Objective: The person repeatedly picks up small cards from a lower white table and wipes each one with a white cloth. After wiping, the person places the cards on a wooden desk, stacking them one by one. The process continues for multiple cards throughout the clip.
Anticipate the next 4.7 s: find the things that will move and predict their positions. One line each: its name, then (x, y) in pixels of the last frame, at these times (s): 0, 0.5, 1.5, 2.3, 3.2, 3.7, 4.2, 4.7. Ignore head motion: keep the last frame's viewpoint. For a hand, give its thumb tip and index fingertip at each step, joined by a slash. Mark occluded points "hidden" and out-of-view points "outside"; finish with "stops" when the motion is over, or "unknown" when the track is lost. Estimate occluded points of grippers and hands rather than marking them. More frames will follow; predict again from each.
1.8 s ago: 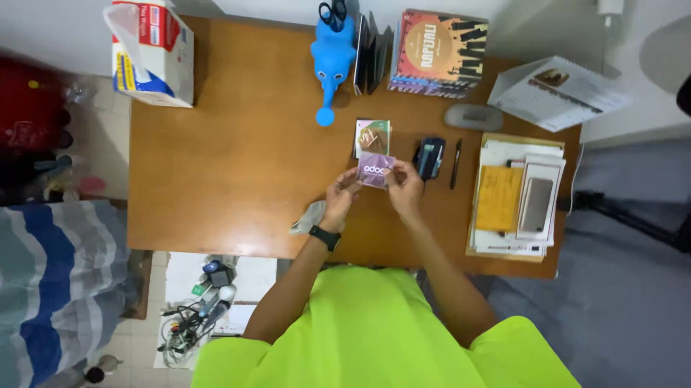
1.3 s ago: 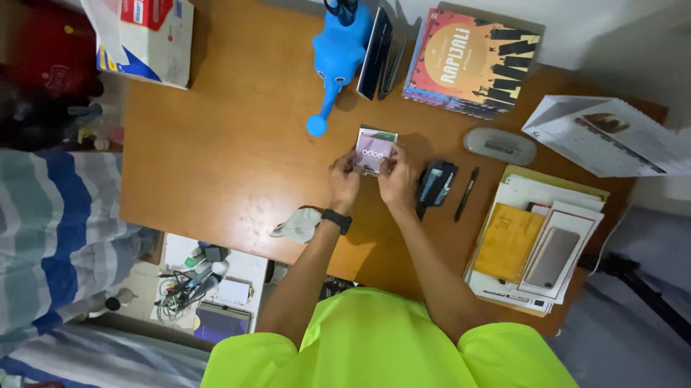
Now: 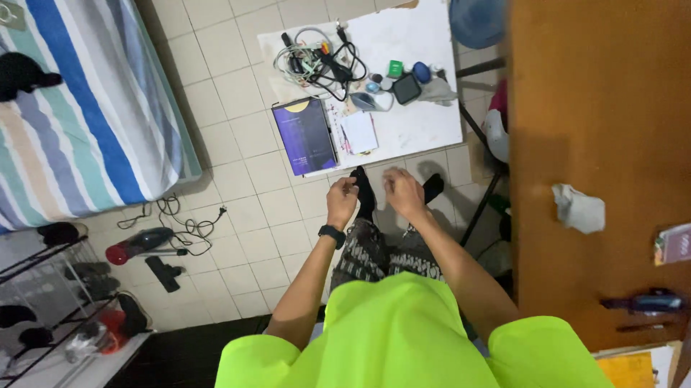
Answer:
white cloth: (580, 209) (580, 209) (580, 209) (574, 245) (684, 298) outside (662, 318) outside
plain white card: (360, 131) (358, 129) (378, 175) (551, 235) outside outside outside outside
left hand: (354, 186)/(355, 178) (357, 158)/(352, 134) (381, 162)/(384, 158) (580, 215)/(575, 208) outside outside outside outside
right hand: (386, 182)/(384, 177) (363, 138)/(375, 130) (387, 182)/(392, 184) (613, 263)/(623, 256) outside outside outside outside

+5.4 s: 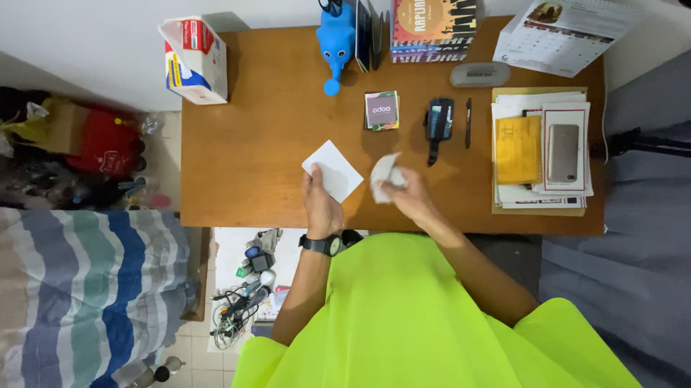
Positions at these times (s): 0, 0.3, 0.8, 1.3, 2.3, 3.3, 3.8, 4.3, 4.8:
white cloth: (385, 177) (335, 185) (326, 180) (339, 196) stops
plain white card: (334, 170) (339, 161) (320, 175) (334, 178) (414, 104) (417, 100) (416, 108) stops
dark blue device with strap: (439, 120) (439, 120) (439, 120) (439, 120) (439, 114) (449, 117) stops
left hand: (315, 162)/(320, 159) (327, 164)/(332, 160) (314, 165)/(321, 161) (322, 162)/(327, 163) (404, 125)/(401, 111) (435, 119)/(428, 106) (421, 126)/(425, 106) (422, 125)/(427, 106) (394, 165)/(395, 151)
right hand: (379, 183)/(384, 176) (345, 199)/(339, 194) (340, 189)/(317, 170) (357, 177)/(352, 177) (428, 118)/(432, 107) (440, 123)/(461, 102) (442, 123)/(454, 101) (442, 122)/(456, 101) (401, 145)/(396, 134)

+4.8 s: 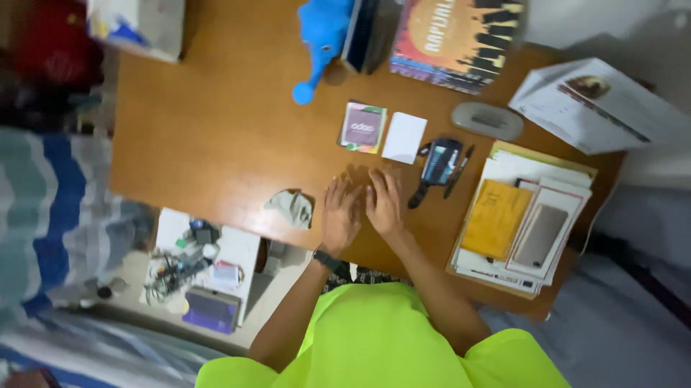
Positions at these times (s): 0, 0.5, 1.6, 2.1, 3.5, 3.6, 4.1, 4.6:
white cloth: (292, 207) (292, 207) (292, 207) (292, 207) (285, 212) (280, 217) (252, 245) (285, 240)
white card with grey print: (226, 273) (226, 273) (226, 273) (227, 276) (263, 282) (271, 271) (273, 262) (264, 252)
left hand: (357, 203)/(362, 188) (306, 290)/(305, 281) (225, 322)/(227, 314) (222, 292)/(221, 285) (239, 283)/(247, 268) (247, 272)/(256, 259) (243, 249)/(264, 240) (248, 254)/(242, 224)
right hand: (370, 186)/(368, 172) (308, 275)/(304, 272) (228, 292)/(231, 284) (232, 278)/(231, 272) (285, 227)/(272, 222) (286, 234)/(272, 228) (262, 275)/(238, 260) (262, 263)/(274, 245)

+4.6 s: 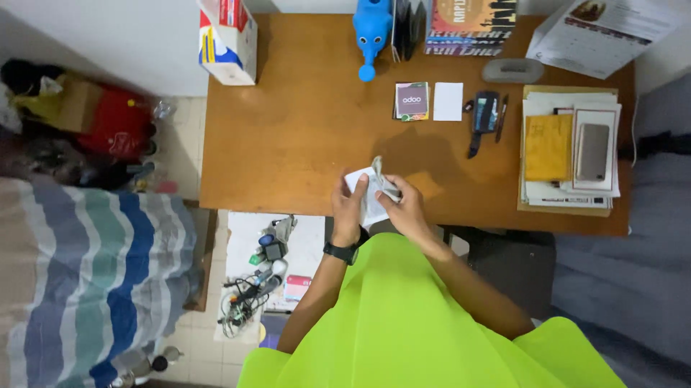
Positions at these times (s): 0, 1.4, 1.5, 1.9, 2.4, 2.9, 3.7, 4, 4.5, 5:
white cloth: (383, 183) (415, 173) (425, 168) (418, 155) (380, 169) (379, 175) (379, 181) stops
white card with grey print: (368, 196) (401, 175) (408, 172) (398, 168) (349, 167) (352, 160) (445, 110) (442, 106) stops
left hand: (371, 175)/(351, 166) (405, 161)/(382, 152) (414, 157)/(395, 148) (395, 154)/(398, 156) (338, 161)/(340, 156) (344, 153)/(346, 149) (446, 119)/(443, 111) (445, 119)/(442, 109) (442, 118)/(441, 107) (362, 233)/(360, 224)
right hand: (376, 194)/(382, 177) (406, 183)/(411, 165) (419, 176)/(422, 164) (421, 170)/(416, 147) (400, 174)/(382, 157) (384, 179)/(382, 168) (456, 117)/(458, 110) (453, 118)/(455, 106) (451, 123)/(453, 109) (383, 232)/(375, 229)

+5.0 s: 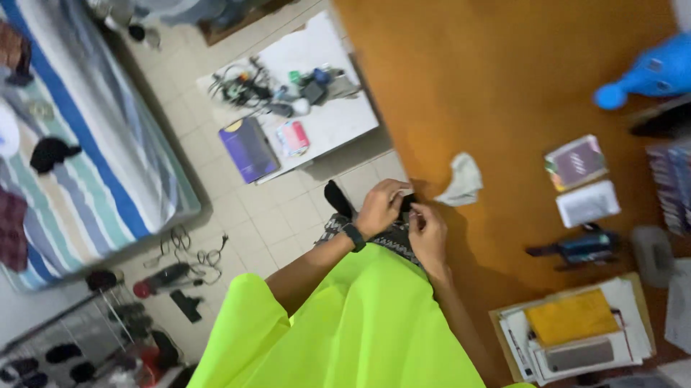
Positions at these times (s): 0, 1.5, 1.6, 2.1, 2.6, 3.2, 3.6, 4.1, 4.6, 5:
white cloth: (462, 181) (462, 181) (462, 181) (462, 181) (463, 171) (471, 176) (499, 195) (473, 172) (517, 221) (521, 196)
pink card: (295, 137) (292, 128) (293, 128) (289, 145) (343, 181) (414, 202) (479, 221) (485, 171) (485, 201) (509, 202)
left hand: (402, 194)/(411, 188) (280, 133)/(277, 128) (280, 133)/(279, 129) (284, 132)/(293, 126) (344, 168)/(355, 158) (473, 188)/(473, 191) (528, 217)/(491, 220) (509, 151)/(511, 143) (520, 172)/(519, 181) (552, 213)/(541, 222)
right hand: (414, 214)/(413, 204) (300, 138)/(307, 137) (301, 137)/(308, 136) (294, 148)/(301, 144) (441, 176)/(473, 176) (464, 225)/(469, 203) (509, 224)/(519, 214) (466, 189)/(475, 180) (515, 233)/(539, 232) (496, 215)/(521, 206)

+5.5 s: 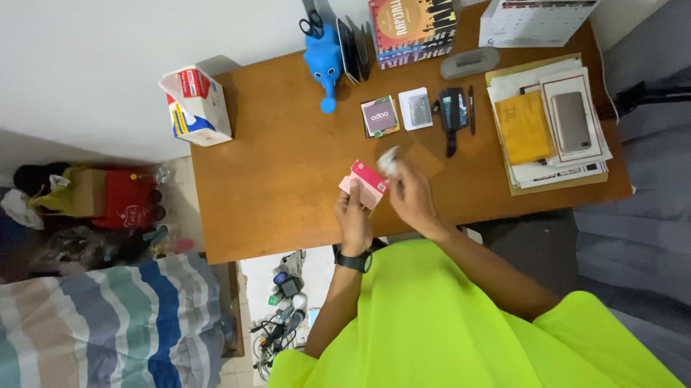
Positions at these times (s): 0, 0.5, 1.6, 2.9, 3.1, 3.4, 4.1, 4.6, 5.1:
white cloth: (388, 163) (370, 173) (371, 189) stops
pink card: (365, 184) (355, 190) (386, 161) (413, 107) (413, 107) (413, 107) hidden hidden hidden
left hand: (358, 179)/(363, 179) (353, 181)/(355, 186) (386, 160)/(381, 152) (415, 126)/(408, 116) (391, 166)/(382, 153) (353, 274)/(345, 267) (331, 330)/(320, 328) stops
right hand: (390, 177)/(387, 170) (367, 180)/(369, 179) (395, 168)/(399, 157) (423, 134)/(425, 118) (408, 157)/(401, 149) (358, 246)/(350, 244) (321, 319)/(318, 309) (326, 311)/(326, 303) (325, 310)/(328, 304)

